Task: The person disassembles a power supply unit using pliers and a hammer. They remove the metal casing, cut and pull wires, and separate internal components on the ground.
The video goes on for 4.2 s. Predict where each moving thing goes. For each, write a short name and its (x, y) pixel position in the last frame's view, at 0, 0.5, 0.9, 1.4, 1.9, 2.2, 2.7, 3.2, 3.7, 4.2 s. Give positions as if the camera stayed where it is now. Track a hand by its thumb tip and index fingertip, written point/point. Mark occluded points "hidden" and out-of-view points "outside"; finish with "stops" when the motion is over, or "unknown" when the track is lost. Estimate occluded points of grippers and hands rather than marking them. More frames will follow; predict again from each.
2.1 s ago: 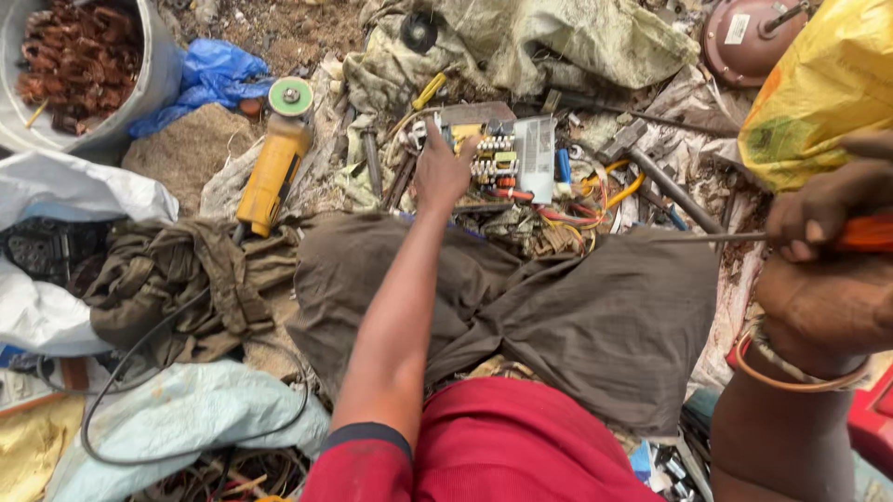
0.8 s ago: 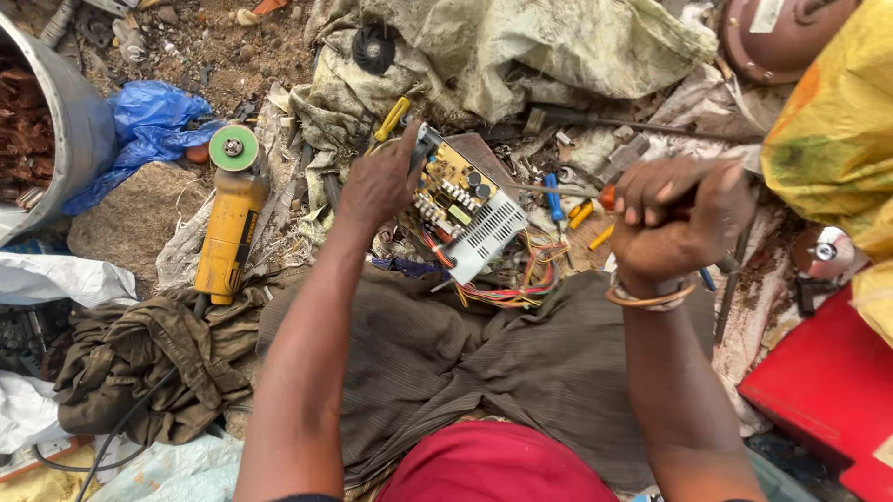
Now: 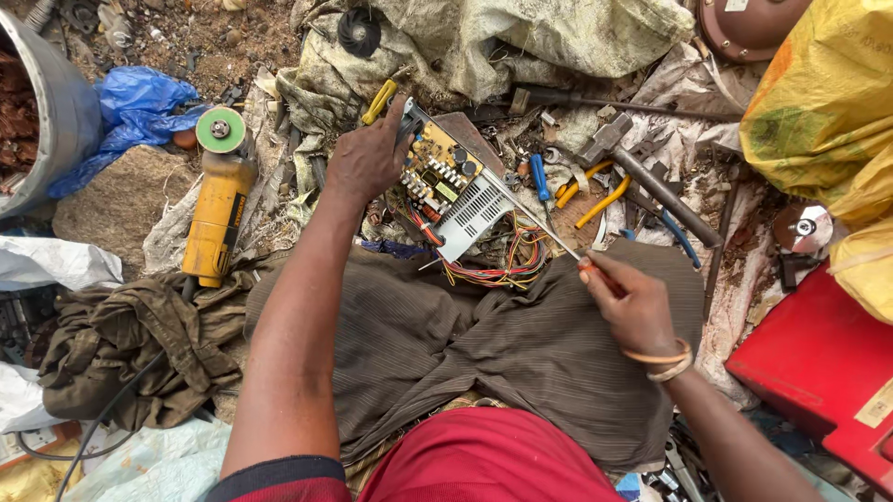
red-handled long screwdriver: (565, 247) (562, 240) (558, 209) (552, 202) (542, 199) (471, 172) (461, 155) (466, 143) (472, 131) (488, 147)
right hand: (584, 271)/(588, 247) (581, 267)/(586, 243) (583, 231)/(580, 211) (567, 221)/(568, 201) (560, 220)/(562, 201) (488, 178)/(510, 175) (538, 112)/(515, 143) (492, 112)/(479, 144) (465, 119)/(472, 112) (473, 166)/(471, 150)

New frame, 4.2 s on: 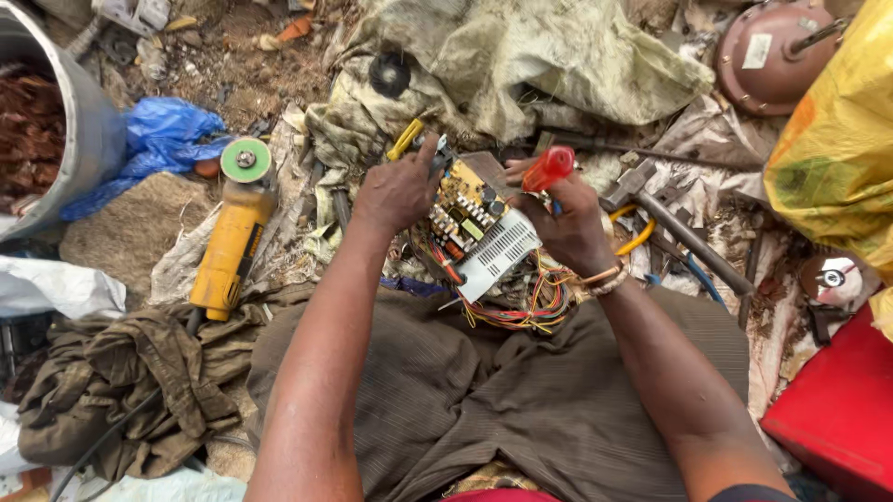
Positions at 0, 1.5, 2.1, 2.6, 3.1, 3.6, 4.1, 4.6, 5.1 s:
red-handled long screwdriver: (537, 177) (580, 157) (586, 194) stops
grey metal power supply casing with fan: (473, 224) (478, 225) (484, 218) (484, 234) (467, 227) (468, 232) (455, 234) stops
circuit board with coloured wires: (465, 211) (468, 213) (472, 212) (480, 234) (472, 233) (455, 224) (457, 240) stops
left hand: (438, 169)/(430, 130) (442, 174)/(431, 133) (451, 169)/(441, 136) (452, 192)/(434, 169) (426, 176)/(407, 185) (415, 185)/(399, 170) (367, 214)/(352, 200) (351, 218)/(341, 213) (372, 213)/(369, 201)
right hand: (515, 199)/(515, 182) (572, 170)/(576, 171) (517, 231)/(533, 210) (542, 207)/(570, 199) (544, 197)/(566, 202) (416, 291)/(417, 253) (680, 254)/(710, 255) (734, 250)/(742, 255) (744, 286)/(752, 282)

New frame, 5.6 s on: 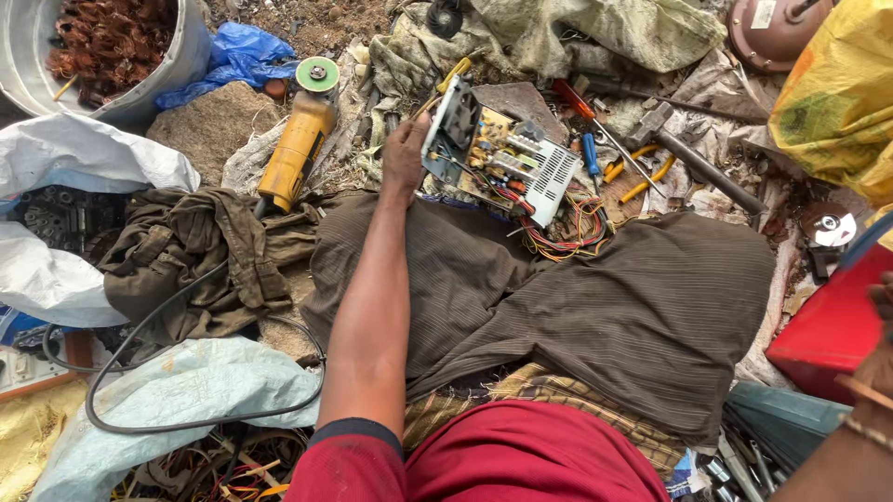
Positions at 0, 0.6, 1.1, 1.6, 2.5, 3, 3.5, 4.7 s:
grey metal power supply casing with fan: (498, 156) (503, 168) (511, 169) (510, 169) (512, 167) (514, 167) (514, 166) (522, 164)
circuit board with coloured wires: (502, 159) (508, 162) (516, 168) (514, 166) (514, 163) (516, 165) (519, 163) (527, 158)
blue-handled metal snips: hidden (483, 264) (479, 258) (476, 262) (484, 254) (494, 248) (492, 238) (544, 220)
left hand: (429, 101)/(432, 117) (462, 107)/(468, 126) (469, 114)/(470, 133) (467, 113)/(472, 133) (475, 112)/(471, 129) (474, 118)/(470, 136) (473, 116)/(470, 135) (471, 116)/(475, 129)
right hand: (828, 307)/(838, 293) (479, 284)/(465, 247) (465, 277)/(459, 254) (457, 273)/(455, 257) (483, 270)/(468, 259) (484, 289)/(497, 273) (483, 266)/(492, 267) (547, 249)/(568, 223)

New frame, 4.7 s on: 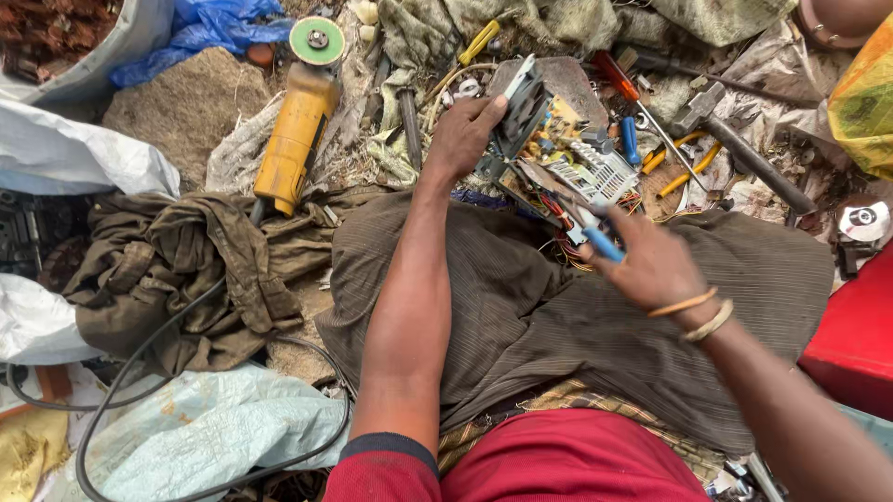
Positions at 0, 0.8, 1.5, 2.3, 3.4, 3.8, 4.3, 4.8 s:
circuit board with coloured wires: (561, 145) (565, 155) (563, 153) (565, 153) (570, 173) (569, 172) (565, 165) (557, 165)
blue-handled metal snips: (580, 220) (576, 183) (591, 187) (602, 202) (604, 146) (612, 140) (636, 241) (641, 292)
left hand: (502, 98)/(500, 109) (514, 101)/(515, 113) (522, 106)/(516, 107) (523, 106)/(520, 110) (535, 109)/(531, 115) (534, 108)/(530, 109) (527, 107)/(521, 109) (502, 177)/(502, 165)
right hand: (583, 253)/(603, 221) (578, 212)/(611, 218) (594, 223)/(630, 191) (609, 235)/(632, 222) (651, 178)/(675, 130) (642, 169)/(666, 123) (675, 250)/(664, 200) (624, 326)/(612, 302)

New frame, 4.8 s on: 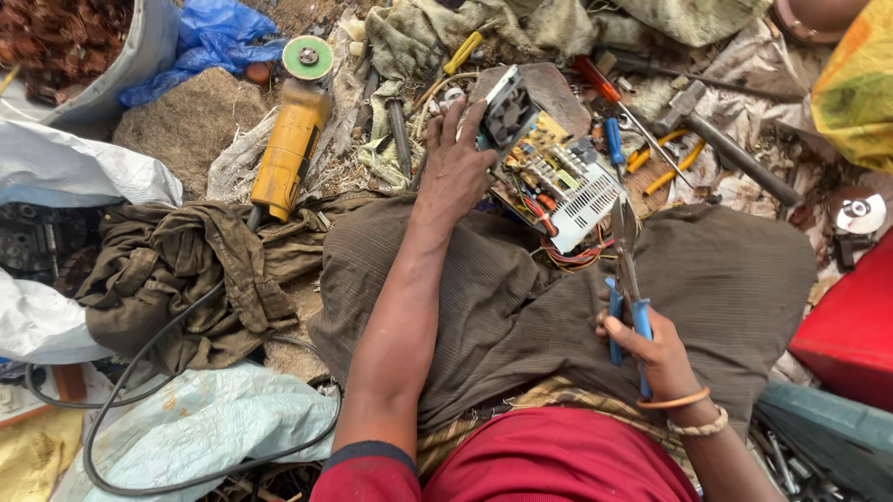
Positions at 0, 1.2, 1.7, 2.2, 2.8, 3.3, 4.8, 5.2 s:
grey metal power supply casing with fan: (544, 162) (516, 124) stops
circuit board with coloured wires: (544, 166) (535, 146) (569, 122) (553, 113) (543, 106) (534, 115) (537, 106) (533, 101)
blue-handled metal snips: (628, 286) (665, 178) (611, 139) stops
yellow-handled cutting pliers: (668, 158) (668, 158) (668, 158) (678, 145) (813, 118) (750, 205) (561, 276) (561, 275)
left hand: (492, 178)/(491, 168) (512, 147)/(490, 119) (518, 160)/(490, 134) (517, 168)/(495, 139) (508, 126)/(493, 112) (505, 134)/(497, 142) (515, 128)/(496, 145) (504, 124)/(493, 141)
right hand: (615, 321)/(605, 298) (642, 170)/(633, 180) (643, 146)/(646, 161) (659, 186)/(657, 183) (866, 111)/outside (738, 232)/(759, 203) (550, 265)/(551, 247) (552, 263)/(535, 270)

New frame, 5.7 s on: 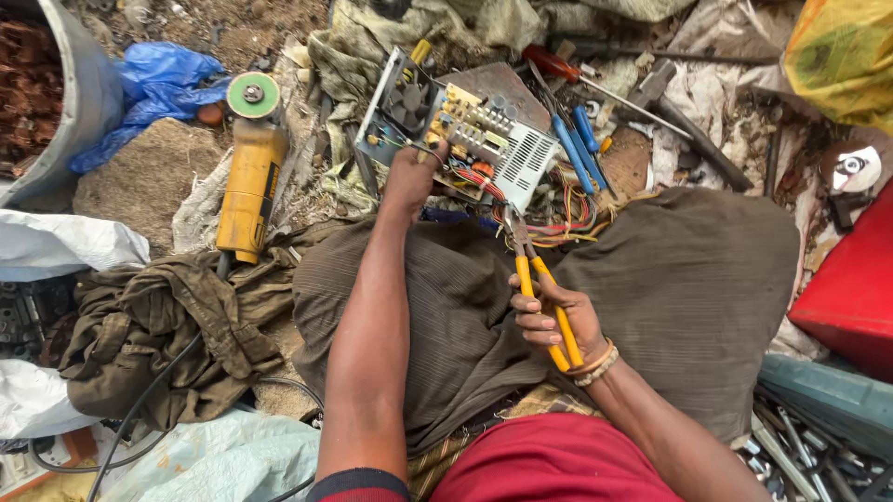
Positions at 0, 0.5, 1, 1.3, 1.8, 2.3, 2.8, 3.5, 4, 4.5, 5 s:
grey metal power supply casing with fan: (456, 137) (456, 137) (456, 137) (456, 137) (446, 132) (507, 214) (516, 190) (435, 173) (461, 159) (419, 173) (448, 214)
circuit board with coloured wires: (469, 131) (494, 135) (550, 221) (531, 218) (531, 218) (531, 218) (531, 218) (531, 218) (531, 218) (531, 218) hidden
yellow-handled cutting pliers: (541, 293) (531, 282) (600, 254) (571, 264) (526, 271) stops
left hand: (449, 135)/(446, 154) (448, 170)/(449, 166) (512, 224)/(515, 211) (466, 186)/(452, 171) (375, 119)/(375, 140) (384, 206)/(397, 206) (376, 154)/(438, 141) (394, 173)/(432, 149) (412, 200)/(425, 159) (365, 179)/(414, 154) (391, 192)/(433, 167)
right hand: (545, 276)/(512, 281) (538, 265)/(509, 261) (605, 229)/(585, 227) (568, 245)/(560, 242) (559, 259)/(552, 243) (670, 191)/(588, 191) (644, 121)/(597, 123) (441, 142)/(507, 73) (564, 51)/(547, 99) (469, 115)/(493, 111) (488, 189)/(488, 184)

